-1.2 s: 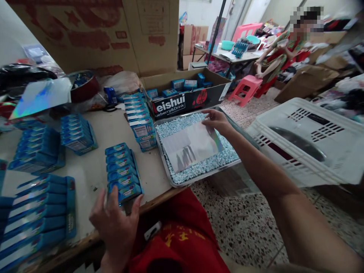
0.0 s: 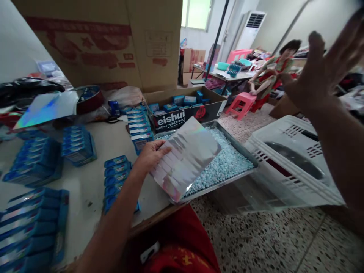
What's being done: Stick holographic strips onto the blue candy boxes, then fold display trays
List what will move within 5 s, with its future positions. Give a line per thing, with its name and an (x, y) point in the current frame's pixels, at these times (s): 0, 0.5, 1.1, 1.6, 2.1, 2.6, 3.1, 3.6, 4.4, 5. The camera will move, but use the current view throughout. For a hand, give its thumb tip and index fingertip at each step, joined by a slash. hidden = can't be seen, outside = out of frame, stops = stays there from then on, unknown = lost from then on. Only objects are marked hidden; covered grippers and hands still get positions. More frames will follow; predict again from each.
holographic sticker sheet: (185, 158) (174, 181) (176, 184) (184, 175) stops
holographic strip: hidden hidden hidden (192, 165) (184, 172) (110, 170) (111, 168) (112, 168) (115, 164) (115, 164)
holographic strip: hidden hidden hidden hidden (205, 186) (126, 179) (128, 175) (130, 176) (119, 160) (105, 173)
left hand: (175, 147)/(173, 146) (173, 160)/(176, 160) (171, 167)/(174, 168) (175, 155)/(177, 156) (182, 176)/(176, 177) (103, 174)/(98, 164) (103, 170)/(101, 167) (106, 171)/(103, 168) (91, 173)/(98, 172) (94, 174)/(99, 179)
right hand: (276, 70)/(298, 39) (177, 156)/(170, 152) (181, 169)/(178, 169) (197, 164)/(201, 168) (189, 167)/(195, 171) (117, 164)/(121, 167) (120, 162)/(122, 166) (121, 164)/(125, 165) (107, 148)/(118, 149) (103, 168)/(120, 157)

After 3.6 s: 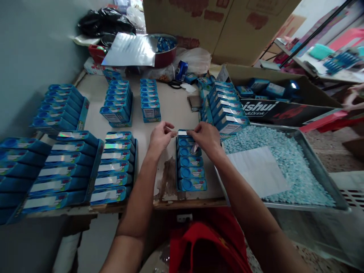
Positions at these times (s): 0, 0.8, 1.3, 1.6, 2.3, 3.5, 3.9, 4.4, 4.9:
holographic sticker sheet: (253, 174) (253, 174) (253, 174) (253, 174) (253, 174) (244, 170) (243, 172) (245, 169) (250, 175)
holographic strip: (195, 148) (208, 129) (195, 138) (186, 141) (182, 142) (188, 138) stops
left hand: (177, 133)/(174, 129) (183, 132)/(179, 132) (191, 135)/(186, 141) (179, 138)/(179, 142) (176, 140)/(176, 144) (251, 151)/(249, 146) (252, 147)/(253, 149) (249, 146)/(250, 149) (287, 151)/(270, 156)
right hand: (190, 131)/(195, 135) (212, 112)/(210, 117) (205, 133)/(212, 127) unknown

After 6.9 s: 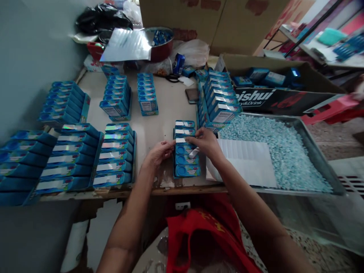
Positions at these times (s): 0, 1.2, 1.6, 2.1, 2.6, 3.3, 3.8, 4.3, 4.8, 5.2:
holographic strip: (193, 153) (184, 149) (181, 151) (183, 149) stops
holographic strip: hidden hidden hidden hidden hidden hidden hidden (294, 160) (243, 174) (186, 164)
left hand: (178, 143)/(170, 147) (178, 148)/(173, 154) (176, 149)/(171, 155) (179, 152)/(170, 157) (254, 145)/(253, 140) (265, 140)/(262, 142) (258, 138)/(258, 140) (282, 139)/(271, 149) (239, 175)/(230, 175) (187, 163)/(179, 163)
right hand: (187, 139)/(196, 139) (190, 147)/(197, 140) (187, 150)/(194, 143) (190, 148)/(199, 141) (265, 154)/(261, 156) (268, 150)/(265, 137) (279, 156)/(272, 155) (313, 163)/(305, 166) (249, 174)/(247, 177) (194, 162)/(197, 168)

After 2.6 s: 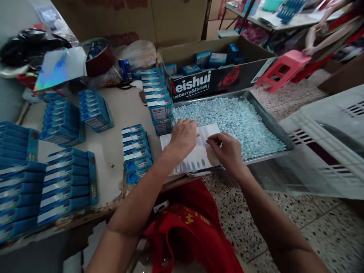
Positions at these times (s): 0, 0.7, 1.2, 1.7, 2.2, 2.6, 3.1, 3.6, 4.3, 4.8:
holographic sticker sheet: (191, 150) (194, 155) (193, 150) (198, 152) stops
holographic strip: hidden hidden hidden (214, 143) (176, 169) (129, 175) (130, 172) (136, 170) (132, 172) (132, 172)
holographic strip: hidden hidden hidden hidden hidden hidden hidden hidden (132, 181) (127, 186)
left hand: (196, 134)/(196, 129) (208, 125)/(208, 128) (205, 125)/(206, 127) (197, 127)/(202, 136) (169, 172)/(167, 173) (124, 175)/(123, 177) (124, 173)/(124, 174) (131, 170)/(128, 170) (128, 189)/(130, 192) (122, 187)/(121, 192)
right hand: (208, 140)/(207, 141) (215, 134)/(209, 122) (220, 138)/(216, 137) (224, 142)/(225, 145) (181, 167)/(185, 169) (137, 170)/(144, 175) (137, 167)/(145, 171) (141, 165)/(150, 161) (125, 163)/(142, 159) (135, 180)/(143, 175)

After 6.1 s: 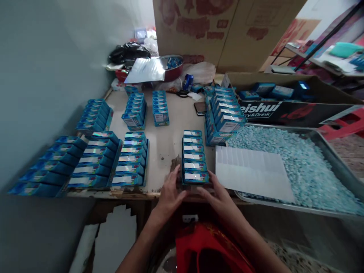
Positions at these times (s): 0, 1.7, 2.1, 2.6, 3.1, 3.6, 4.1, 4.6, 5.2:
tray of blue candy boxes: (195, 158) (217, 107) stops
holographic sticker sheet: (253, 173) (241, 162) (249, 158) (255, 156) (261, 153) (263, 161) (267, 165) (262, 171) (259, 171)
left hand: (187, 187)/(179, 166) (233, 203)/(234, 187) (224, 158)/(220, 147) (230, 155)/(223, 146) (263, 160)/(248, 151) (254, 148)/(253, 145) (272, 141)/(270, 137) (287, 133)/(273, 135) (270, 132)/(255, 132)
right hand: (201, 183)/(204, 169) (278, 168)/(288, 173) (298, 160)/(302, 160) (297, 164)/(293, 150) (315, 168)/(308, 149) (341, 161)/(337, 164) (301, 148)/(284, 151) (328, 143)/(324, 149) (323, 151)/(317, 149)

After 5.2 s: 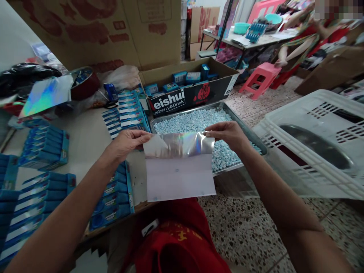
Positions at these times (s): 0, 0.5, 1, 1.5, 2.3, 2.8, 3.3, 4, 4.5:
holographic sticker sheet: (180, 165) (180, 164) (182, 171) (206, 164) (186, 162) (182, 165) (184, 164) (180, 170) (155, 191)
holographic strip: hidden hidden hidden hidden hidden hidden hidden (148, 162) (113, 178)
holographic strip: hidden hidden hidden hidden hidden hidden hidden (166, 177) (135, 192)
left hand: (156, 137)/(153, 138) (152, 138)/(150, 140) (153, 144)/(150, 146) (171, 137)/(166, 141) (156, 145)/(155, 149) (149, 154)/(151, 157) (151, 154)/(153, 157) (148, 149)/(148, 154) (107, 177)/(109, 180)
right hand: (203, 135)/(205, 132) (202, 139)/(204, 133) (204, 144)/(207, 146) (214, 123)/(216, 129) (157, 153)/(146, 146) (151, 155)/(149, 155) (154, 161)/(150, 161) (150, 160)/(157, 161) (111, 177)/(125, 176)

